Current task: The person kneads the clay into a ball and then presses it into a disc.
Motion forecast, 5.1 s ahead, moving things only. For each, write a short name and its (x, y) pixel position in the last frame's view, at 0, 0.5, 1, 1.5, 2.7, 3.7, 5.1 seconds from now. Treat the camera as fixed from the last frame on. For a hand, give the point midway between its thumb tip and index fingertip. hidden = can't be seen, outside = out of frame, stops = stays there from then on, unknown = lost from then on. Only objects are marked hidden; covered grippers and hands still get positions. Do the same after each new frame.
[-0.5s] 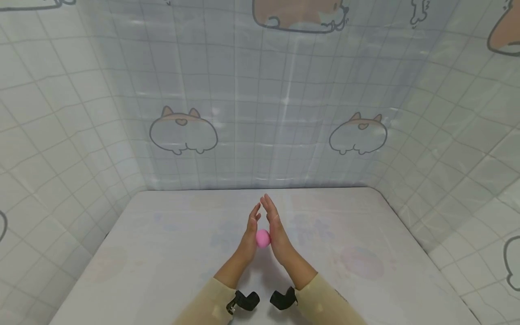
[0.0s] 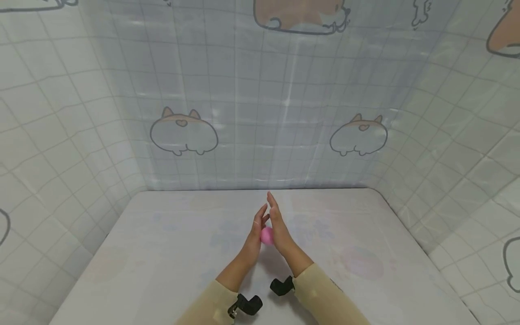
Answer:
pink clay: (266, 236) (262, 236) (261, 239) (272, 240) (263, 243) (284, 224) hidden
left hand: (254, 212) (247, 207) (249, 210) (263, 220) (247, 211) (237, 205) (226, 226)
right hand: (263, 201) (253, 209) (255, 215) (268, 201) (255, 217) (276, 201) (276, 217)

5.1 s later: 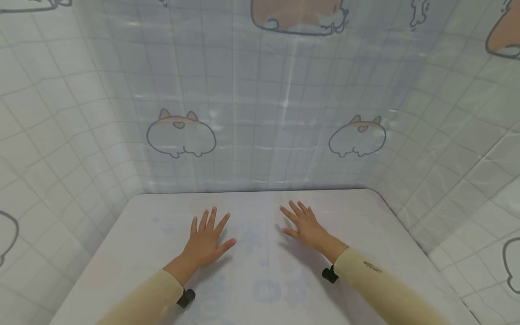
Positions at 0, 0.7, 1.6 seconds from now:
right hand: (274, 220) (273, 227) (267, 229)

